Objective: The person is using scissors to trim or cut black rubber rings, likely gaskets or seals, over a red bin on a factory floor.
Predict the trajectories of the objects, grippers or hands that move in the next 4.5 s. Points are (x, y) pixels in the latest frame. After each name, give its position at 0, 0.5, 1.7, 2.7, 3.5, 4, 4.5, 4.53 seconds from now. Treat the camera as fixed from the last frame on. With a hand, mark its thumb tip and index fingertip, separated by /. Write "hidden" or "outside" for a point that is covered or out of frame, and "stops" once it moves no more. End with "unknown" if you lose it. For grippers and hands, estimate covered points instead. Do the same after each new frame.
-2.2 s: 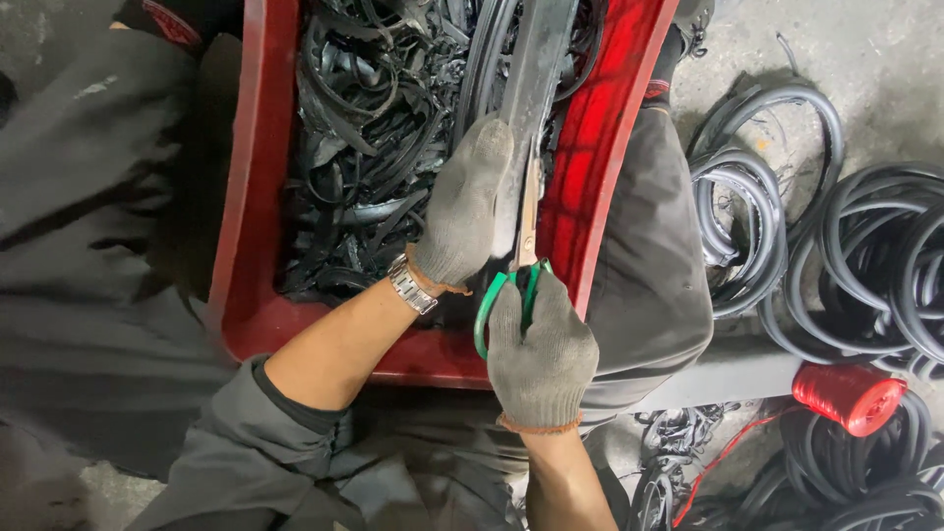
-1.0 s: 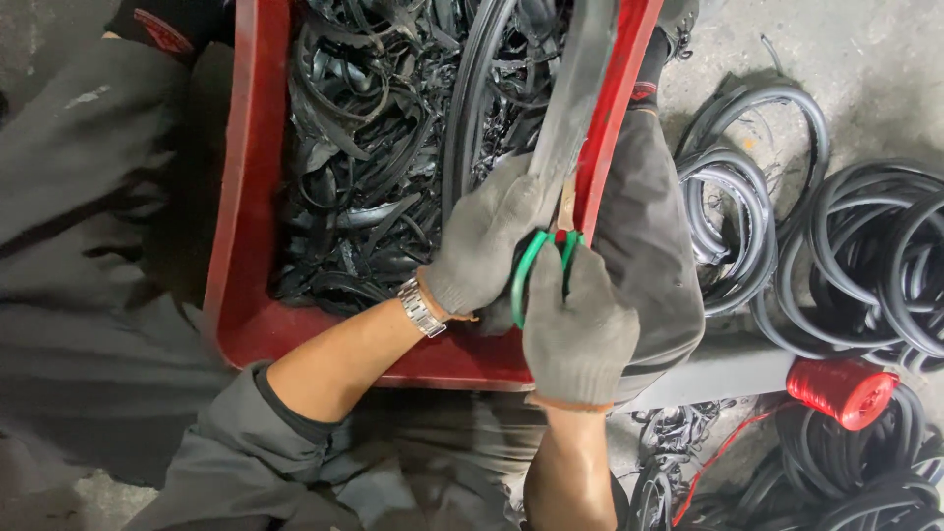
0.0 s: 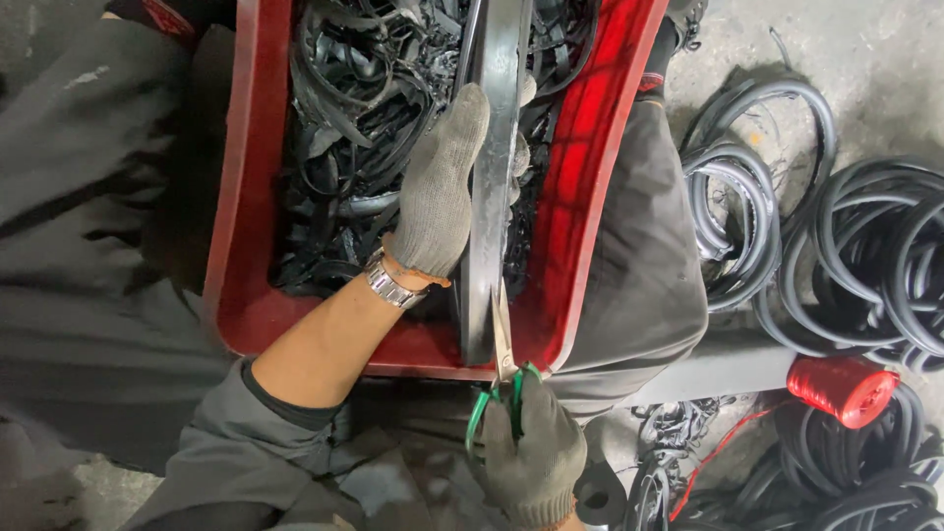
green-handled scissors: (506, 369) (514, 340) (526, 288) (547, 319) (478, 332) (511, 332) (511, 305) (513, 305)
black rubber ring: (494, 148) (498, 144) (506, 130) (537, 138) (497, 105) (496, 103) (504, 101) (505, 101)
left hand: (473, 91)/(533, 97) (480, 114)/(525, 105) (489, 140)/(536, 125) outside (460, 67)/(531, 75) (477, 66)/(532, 72) (491, 73)/(534, 72) (492, 75)/(532, 74)
right hand: (498, 400)/(524, 366) (499, 367)/(532, 342) (514, 321)/(538, 306) (541, 351)/(532, 331) (473, 364)/(498, 335) (499, 359)/(528, 328) (495, 337)/(524, 314) (494, 335)/(524, 314)

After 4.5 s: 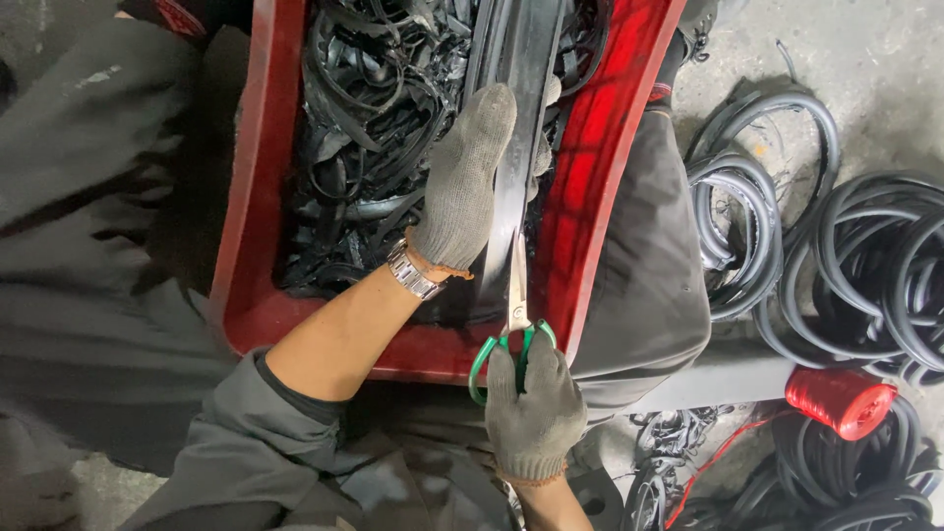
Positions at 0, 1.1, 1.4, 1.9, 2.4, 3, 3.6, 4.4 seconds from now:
green-handled scissors: (518, 319) (535, 286) (539, 274) (555, 303) (546, 276) (555, 253) (553, 267) (522, 321)
black rubber ring: (516, 118) (530, 107) (529, 106) (541, 116) (542, 108) (538, 109) (533, 124) (545, 128)
left hand: (505, 93)/(544, 90) (516, 130)/(559, 129) (517, 140)/(558, 140) (533, 160)/(571, 160) (531, 168)/(574, 168) (530, 168)/(567, 161) (498, 68)/(534, 74) (527, 116)/(572, 102)
right hand: (499, 348)/(528, 328) (516, 313)/(545, 300) (524, 301)/(549, 291) (549, 335)/(560, 315) (528, 306)/(555, 293) (542, 284)/(565, 268) (545, 300)/(560, 285) (503, 349)/(532, 335)

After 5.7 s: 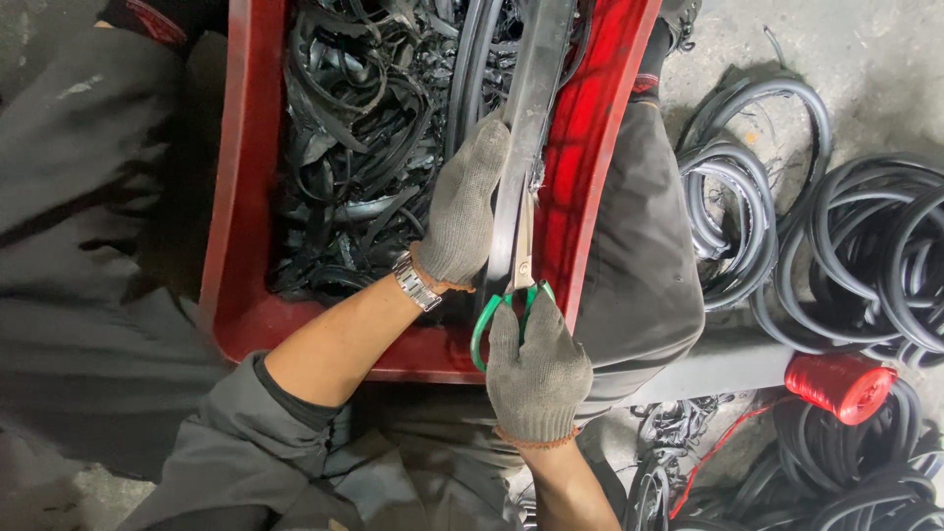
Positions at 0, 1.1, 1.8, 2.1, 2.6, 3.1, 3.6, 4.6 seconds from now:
green-handled scissors: (521, 280) (510, 261) (531, 241) (538, 228) (528, 256) (550, 324) (505, 280) (530, 255)
black rubber ring: (516, 111) (500, 108) (509, 106) (511, 104) (505, 114) (607, 131) (518, 101) (529, 99)
left hand: (495, 133)/(527, 105) (474, 128)/(514, 116) (494, 141)/(534, 150) (500, 145)/(541, 140) (460, 34)/(497, 21) (591, 42)/(641, 34) (498, 102)/(543, 97) (515, 142)/(549, 140)
right hand: (506, 305)/(523, 288) (485, 290)/(517, 279) (513, 269)/(538, 256) (521, 258)/(544, 260) (520, 286)/(535, 280) (512, 343)/(557, 329) (485, 307)/(516, 296) (515, 280)/(536, 267)

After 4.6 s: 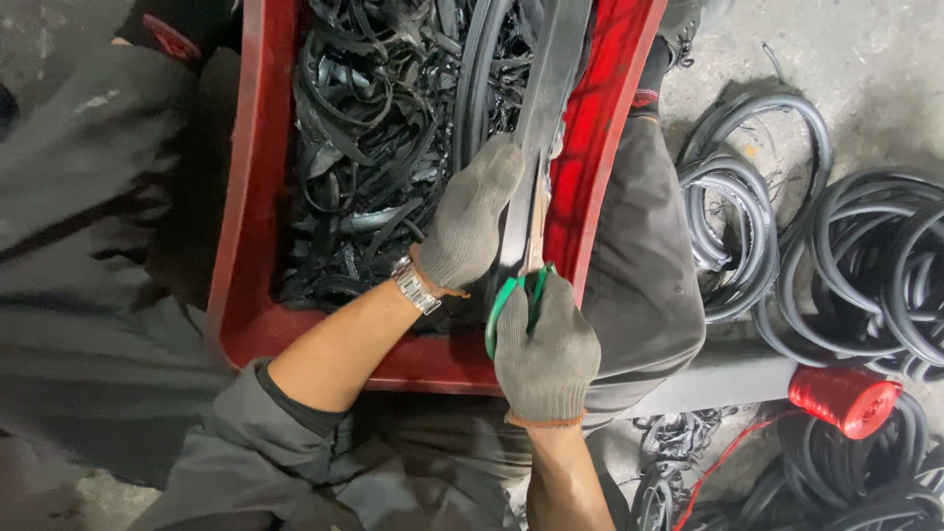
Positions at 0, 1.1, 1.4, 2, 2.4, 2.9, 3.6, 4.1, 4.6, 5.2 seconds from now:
green-handled scissors: (531, 263) (563, 196) (549, 261) (530, 335) (511, 282) (546, 244) (574, 297) (470, 191) outside (704, 339)
black rubber ring: (527, 111) (526, 125) (525, 133) (567, 137) (520, 99) (476, 124) (299, 39) (441, 259) outside (940, 337)
left hand: (513, 153)/(547, 150) (519, 177)/(544, 160) (480, 128)/(507, 102) (570, 37)/(621, 95) (503, 124)/(547, 106) (494, 151)/(502, 112) (228, 44)/outside outside (378, 26)/(376, 14) (339, 76)/(333, 67)
right hand: (516, 287)/(536, 274) (553, 226)/(565, 230) (549, 290)/(549, 285) (511, 362)/(536, 343) (492, 309)/(517, 297) (540, 268)/(535, 256) (525, 318)/(523, 306) (440, 281)/(425, 228) outside (675, 338)/(669, 343)

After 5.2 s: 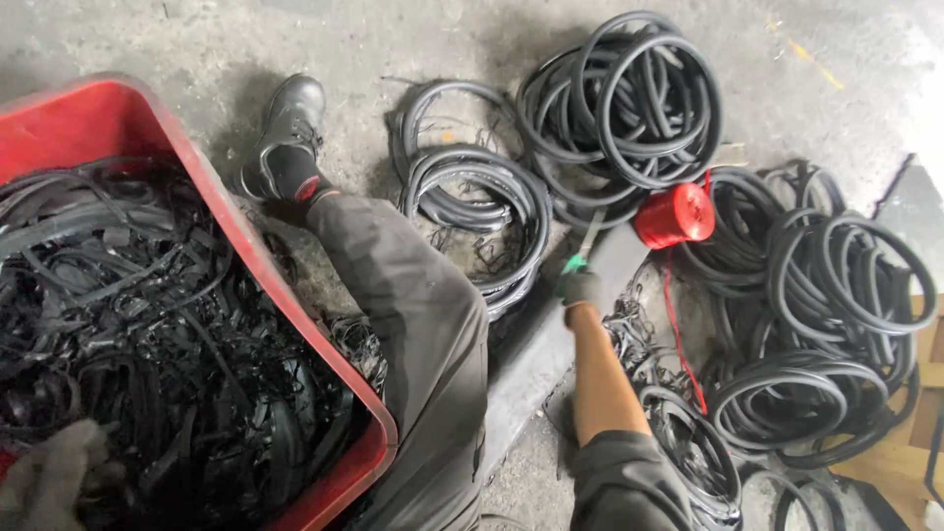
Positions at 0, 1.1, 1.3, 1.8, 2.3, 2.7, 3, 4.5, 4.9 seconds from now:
green-handled scissors: (581, 254) (490, 190) (577, 123) (739, 41) (601, 97) (187, 386) (255, 314) (279, 330) (273, 350)
black rubber ring with ragged edges: (476, 227) (485, 206) (538, 162) (491, 110) (282, 281) (68, 470) (128, 506) (168, 422) (147, 448)
left hand: (76, 382)/(81, 376) (159, 443)/(172, 441) (165, 440)/(178, 441) (184, 441)/(198, 433) outside (132, 471)/(126, 490) outside outside (84, 457)/(77, 438)
right hand: (563, 273)/(566, 280) (498, 211)/(503, 207) (565, 163)/(564, 140) (677, 127)/(674, 87) (608, 263)/(602, 244) (199, 447)/(196, 402) (253, 361)/(259, 335) (289, 376)/(285, 348) (277, 408)/(280, 372)

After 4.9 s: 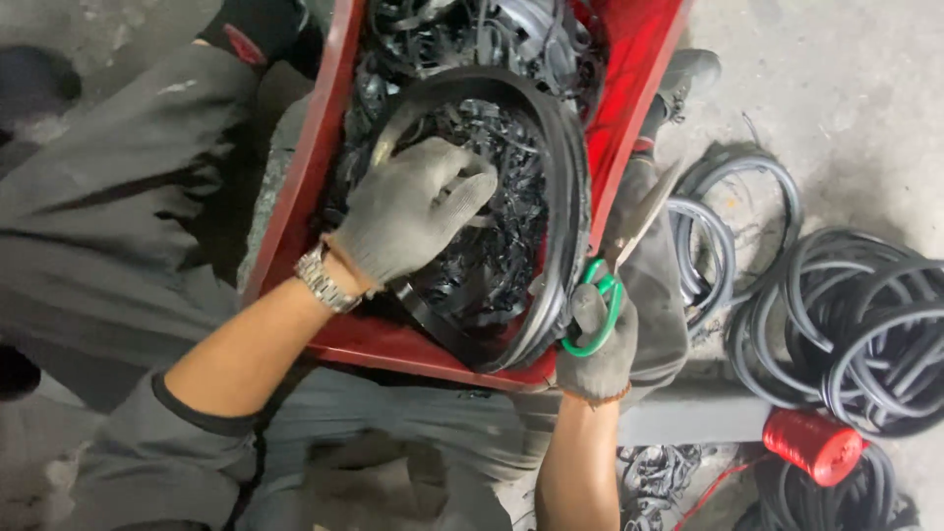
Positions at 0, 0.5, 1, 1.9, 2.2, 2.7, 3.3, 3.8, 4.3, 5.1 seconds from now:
green-handled scissors: (617, 258) (579, 261) (737, 313) (519, 287) (608, 203) (554, 262) (647, 211) (739, 160) (797, 120) (784, 132)
black rubber ring with ragged edges: (479, 218) (457, 216) (507, 215) (512, 177) (561, 143) (527, 130) (617, 117) (665, 107) (657, 102) (686, 77)
left hand: (490, 192)/(479, 169) (513, 339)/(571, 288) (521, 223)/(519, 201) (463, 168)/(467, 160) (500, 315)/(468, 280) (518, 226)/(467, 241) (454, 354)/(391, 332) (344, 452)/(315, 433) (462, 279)/(432, 233) (508, 292)/(487, 290)
right hand: (585, 298)/(575, 267) (559, 299)/(546, 254) (689, 296)/(660, 286) (463, 312)/(489, 311) (552, 220)/(557, 214) (514, 277)/(527, 253) (586, 220)/(598, 200) (697, 165)/(674, 156) (750, 143)/(725, 133) (700, 112)/(688, 131)

